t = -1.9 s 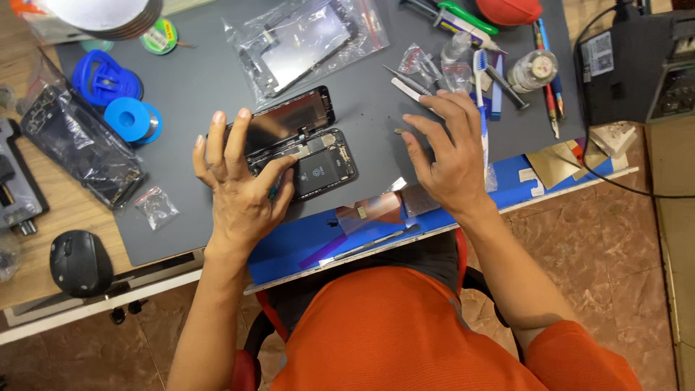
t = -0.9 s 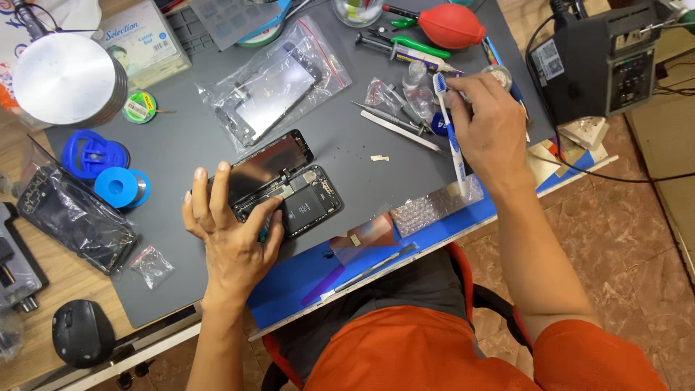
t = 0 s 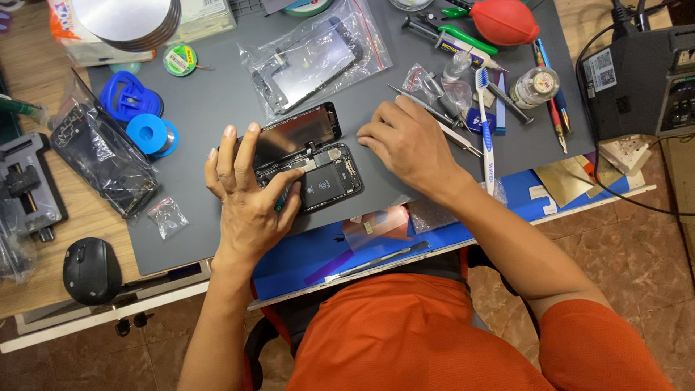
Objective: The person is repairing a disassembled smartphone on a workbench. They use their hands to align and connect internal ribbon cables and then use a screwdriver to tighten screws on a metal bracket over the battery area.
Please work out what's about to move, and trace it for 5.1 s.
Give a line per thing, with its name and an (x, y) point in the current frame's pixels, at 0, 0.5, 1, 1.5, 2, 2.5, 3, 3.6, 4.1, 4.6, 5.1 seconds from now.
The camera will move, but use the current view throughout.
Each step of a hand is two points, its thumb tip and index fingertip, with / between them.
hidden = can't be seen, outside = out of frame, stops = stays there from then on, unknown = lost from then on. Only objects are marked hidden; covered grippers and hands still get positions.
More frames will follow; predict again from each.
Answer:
silver precision screwdriver: (428, 109) (428, 109) (428, 109) (428, 109) (424, 105) (431, 84) (414, 147) (411, 125) (402, 126) (384, 136) (380, 152)
small clear zip bag: (457, 93) (457, 93) (458, 83) (459, 71) (466, 82) (474, 92) (480, 101) stops
right hand: (360, 134)/(364, 135) (358, 127)/(367, 132) (432, 90)/(430, 81) (452, 91)/(447, 82) (431, 117)/(429, 103) (448, 95)/(441, 82) (419, 152)/(424, 141) (417, 125)/(416, 120) (409, 128)/(406, 123) (395, 139)/(390, 127) (400, 158)/(386, 148)

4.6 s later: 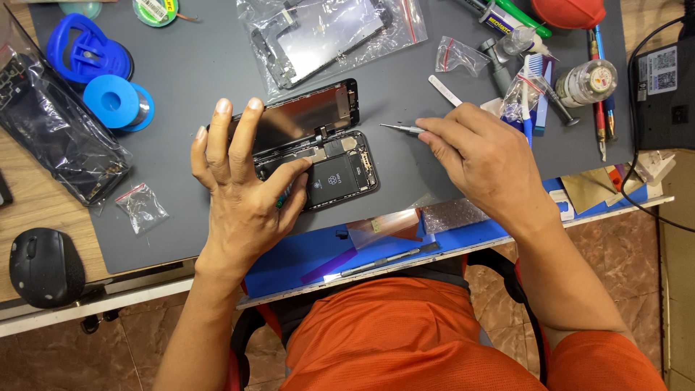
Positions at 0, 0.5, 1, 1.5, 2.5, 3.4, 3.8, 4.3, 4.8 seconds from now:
silver precision screwdriver: (413, 130) (405, 149) (406, 158) (350, 174) (335, 181) (362, 128) (350, 138) (347, 138) (369, 131)
opened black smartphone: (319, 146) (319, 145) (319, 146) (308, 147) stops
left hand: (302, 168)/(304, 164) (302, 168)/(305, 166) (302, 168)/(305, 166) (305, 159)/(300, 166) (308, 162)/(294, 172) (307, 163)/(291, 174) (308, 163)/(289, 172) (308, 163)/(292, 173) (312, 169)/(302, 165)
right hand: (426, 136)/(421, 120) (428, 158)/(413, 145) (426, 166)/(413, 153) (367, 182)/(353, 166) (354, 188)/(341, 173) (355, 136)/(405, 97) (348, 146)/(388, 109) (348, 146)/(387, 109) (371, 135)/(415, 106)

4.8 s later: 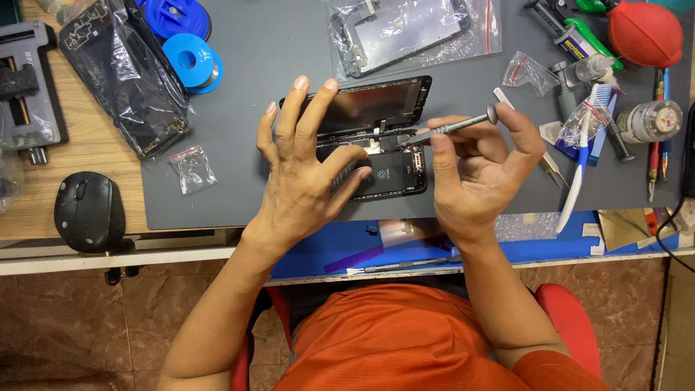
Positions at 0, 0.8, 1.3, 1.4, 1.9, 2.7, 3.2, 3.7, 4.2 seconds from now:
silver precision screwdriver: (445, 129) (420, 133) (412, 135) (412, 134) (406, 136) (395, 138) (392, 139) (400, 131) (544, 105)
left hand: (368, 159)/(359, 154) (363, 157)/(370, 149) (366, 155)/(373, 150) (367, 156)/(373, 151) (366, 156)/(372, 151) (366, 157)/(373, 150) (365, 158)/(372, 152) (363, 156)/(353, 159) (373, 160)/(374, 142)
right hand: (441, 135)/(498, 112) (417, 144)/(461, 120) (411, 146)/(450, 123) (408, 146)/(448, 126) (405, 149)/(439, 131) (403, 142)/(411, 136) (408, 148)/(408, 141) (403, 149)/(421, 126) (523, 115)/(590, 94)

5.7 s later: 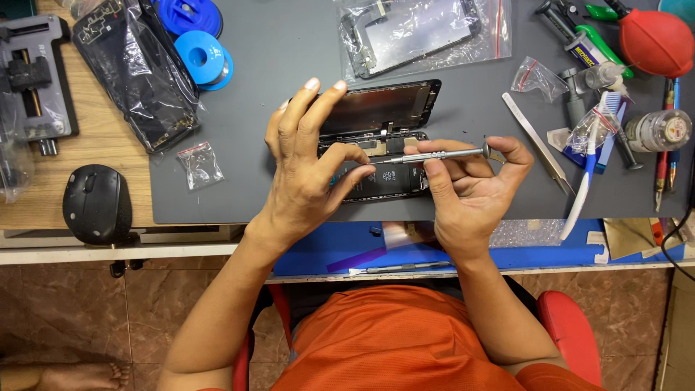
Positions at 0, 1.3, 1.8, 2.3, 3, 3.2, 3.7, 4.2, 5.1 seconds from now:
silver precision screwdriver: (434, 156) (428, 165) (431, 166) (426, 166) (425, 163) (423, 164) (425, 163) (428, 158) (449, 141)
right hand: (432, 158)/(483, 147) (425, 172)/(477, 167) (426, 172)/(480, 167) (422, 171)/(474, 166) (420, 170)/(473, 162) (417, 171)/(471, 161) (417, 171)/(470, 161) (419, 166)/(471, 150) (431, 149)/(495, 136)

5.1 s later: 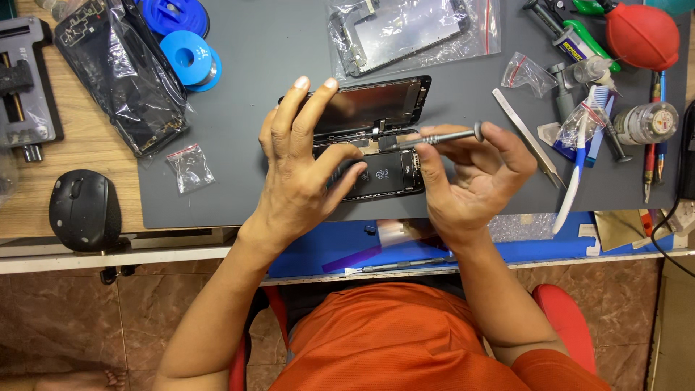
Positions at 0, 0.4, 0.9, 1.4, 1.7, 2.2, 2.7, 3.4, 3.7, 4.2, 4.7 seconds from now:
silver precision screwdriver: (440, 138) (407, 116) (395, 118) (386, 125) (385, 126) (382, 123) (382, 123) (384, 126) (384, 127) (492, 99) (543, 111)
left hand: (362, 156)/(352, 152) (364, 156)/(359, 153) (364, 156)/(358, 155) (366, 156)/(360, 153) (365, 157)/(361, 154) (344, 145)/(356, 130) (341, 145)/(354, 128) (341, 146)/(354, 128) (344, 147)/(352, 144) (357, 155)/(352, 155) (356, 154)/(356, 154)
right hand: (422, 146)/(485, 132) (399, 131)/(439, 104) (389, 129)/(420, 103) (401, 131)/(406, 116) (402, 124)/(406, 117) (394, 122)/(394, 113) (392, 127)/(395, 119) (382, 127)/(399, 121) (387, 124)/(399, 117) (506, 90)/(534, 88) (526, 115)/(596, 102)

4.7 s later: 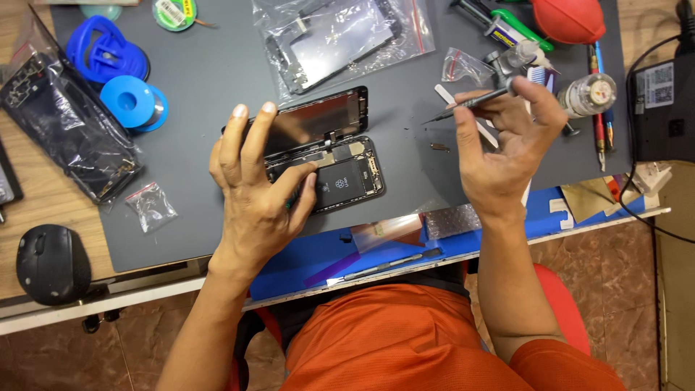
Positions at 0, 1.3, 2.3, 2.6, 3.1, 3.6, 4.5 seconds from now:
silver precision screwdriver: (474, 102) (384, 139) (333, 146) (355, 141) (354, 142) stops
left hand: (308, 168)/(309, 169) (285, 163)/(299, 166) (298, 171)/(294, 166) (313, 167)/(296, 170) (304, 165)/(294, 169) (306, 163)/(295, 171) (289, 165)/(296, 167)
right hand: (461, 108)/(515, 88) (372, 150)/(418, 124) (334, 156)/(363, 128) (352, 149)/(395, 117) (350, 152)/(392, 118) (348, 153)/(390, 121) (351, 153)/(382, 123)

